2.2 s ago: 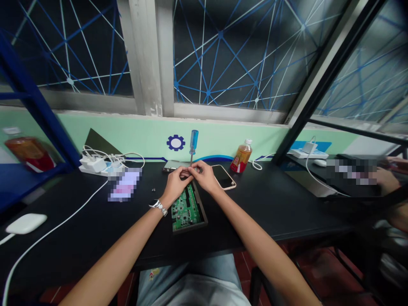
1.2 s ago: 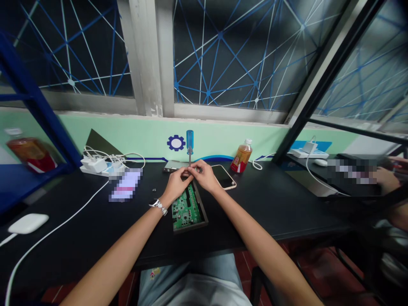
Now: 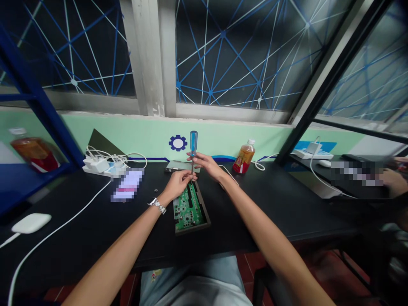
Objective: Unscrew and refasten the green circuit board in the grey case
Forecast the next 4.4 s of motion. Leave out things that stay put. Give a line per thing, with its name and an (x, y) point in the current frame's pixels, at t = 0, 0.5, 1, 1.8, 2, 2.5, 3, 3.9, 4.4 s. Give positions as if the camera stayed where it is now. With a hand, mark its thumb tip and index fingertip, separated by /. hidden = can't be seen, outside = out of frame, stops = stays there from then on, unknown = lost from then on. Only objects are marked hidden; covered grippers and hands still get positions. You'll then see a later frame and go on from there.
blue-handled screwdriver: (193, 152) (193, 153) (196, 153) (199, 155) (200, 154) (196, 154) (205, 154) (203, 165) (204, 164)
left hand: (195, 176)/(197, 176) (195, 176)/(197, 177) (196, 177)/(197, 176) (195, 178)/(197, 178) (193, 180)/(193, 181) (180, 184)/(184, 185) (160, 183)/(161, 182) (174, 185)/(175, 186) (177, 182)/(176, 184)
right hand: (193, 160)/(188, 158) (194, 156)/(188, 154) (191, 154)/(201, 156) (193, 156)/(189, 158) (193, 155)/(194, 161) (190, 155)/(197, 165) (199, 154)/(199, 161) (198, 160)/(203, 163) (202, 158)/(205, 163)

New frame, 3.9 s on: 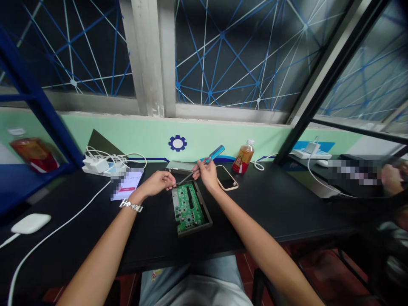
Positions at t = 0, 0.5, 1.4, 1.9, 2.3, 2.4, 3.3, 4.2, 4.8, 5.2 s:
blue-handled screwdriver: (203, 165) (204, 164) (205, 161) (178, 148) (178, 153) stops
left hand: (175, 185)/(176, 185) (178, 181)/(176, 183) (181, 185)/(180, 181) (179, 179)/(178, 181) (178, 182)/(178, 183) (179, 182)/(177, 184) (181, 177)/(181, 178) (183, 176)/(179, 178) (184, 177)/(181, 173) (182, 176)/(178, 178)
right hand: (198, 159)/(203, 163) (202, 158)/(206, 162) (200, 156)/(204, 159) (170, 151)/(174, 152) (172, 157)/(176, 158) (171, 157)/(177, 159) (172, 166)/(172, 163) (171, 166)/(178, 164) (172, 167)/(176, 167) (170, 165)/(177, 163)

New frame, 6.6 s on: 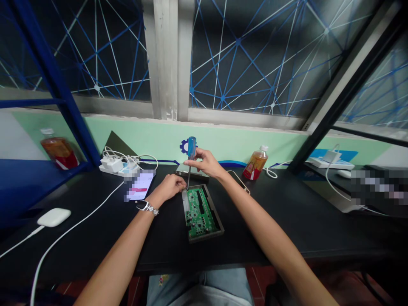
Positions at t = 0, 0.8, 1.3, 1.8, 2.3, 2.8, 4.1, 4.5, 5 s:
blue-handled screwdriver: (191, 160) (191, 158) (241, 175) (239, 178) (226, 184) (225, 184) (231, 177) stops
left hand: (184, 187)/(186, 189) (183, 186)/(185, 190) (209, 204)/(211, 188) (210, 199)/(210, 191) (189, 197)/(193, 195) (171, 188)/(172, 188) (194, 185)/(192, 184) stops
right hand: (186, 163)/(193, 161) (185, 159)/(197, 160) (245, 161)/(244, 170) (242, 165)/(242, 174) (229, 172)/(229, 178) (228, 173)/(226, 179) (230, 172)/(229, 177) stops

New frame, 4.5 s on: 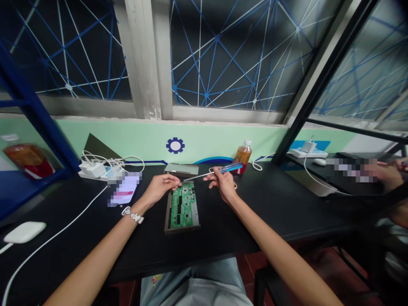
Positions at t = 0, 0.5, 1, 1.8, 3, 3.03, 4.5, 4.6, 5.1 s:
blue-handled screwdriver: (215, 173) (215, 172) (206, 150) (190, 155) stops
small screw: (181, 182) (180, 181) (188, 177) hidden hidden hidden hidden hidden hidden
left hand: (180, 183)/(180, 183) (180, 182)/(179, 181) (189, 179)/(188, 179) (192, 181)/(190, 182) (193, 177)/(191, 179) (193, 177)/(192, 179) (192, 177)/(193, 178) (192, 177)/(194, 179) (195, 178)/(192, 173)
right hand: (214, 168)/(214, 173) (215, 169)/(213, 172) (201, 150)/(203, 158) (186, 159)/(191, 164) (187, 168)/(191, 168) (187, 168)/(190, 167) (187, 168)/(187, 162) (188, 167)/(186, 161) (188, 166)/(189, 168)

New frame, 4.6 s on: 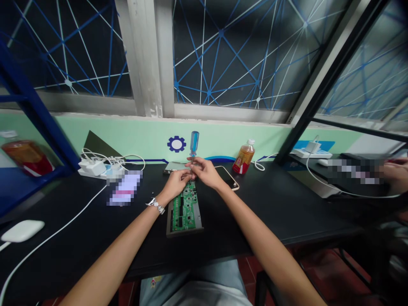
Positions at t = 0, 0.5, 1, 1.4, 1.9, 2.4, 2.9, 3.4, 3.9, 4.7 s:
blue-handled screwdriver: (193, 154) (192, 154) (190, 155) (192, 154) (192, 154) (194, 154) (194, 155) (197, 156) (205, 160) (204, 164)
left hand: (193, 176)/(195, 179) (197, 178)/(194, 173) (194, 177)/(194, 178) (195, 176)/(197, 179) (195, 175)/(198, 176) (195, 176)/(198, 176) (193, 176)/(196, 178) (167, 187)/(167, 185) (154, 193)/(155, 190) (171, 177)/(170, 177)
right hand: (190, 166)/(187, 160) (189, 165)/(191, 167) (188, 167)/(187, 165) (188, 165)/(192, 167) (191, 158)/(193, 158) (187, 157)/(197, 156) (186, 155)/(199, 156) (191, 157)/(202, 157) (208, 154)/(207, 157) (202, 158)/(209, 160)

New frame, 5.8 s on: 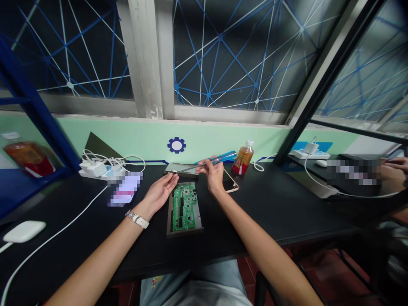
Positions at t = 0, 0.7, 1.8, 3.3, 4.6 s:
blue-handled screwdriver: (207, 163) (206, 164) (209, 159) (191, 159) (190, 159)
grey case with green circuit board: (185, 208) (185, 208) (184, 209) (204, 213) (204, 213)
left hand: (172, 177)/(173, 175) (167, 196)/(167, 197) (180, 188)/(182, 178) (192, 187)/(192, 180) (196, 181)/(189, 178)
right hand: (206, 158)/(213, 161) (207, 158)/(211, 161) (205, 158)/(205, 159) (186, 164)/(187, 165) (189, 171)/(190, 171)

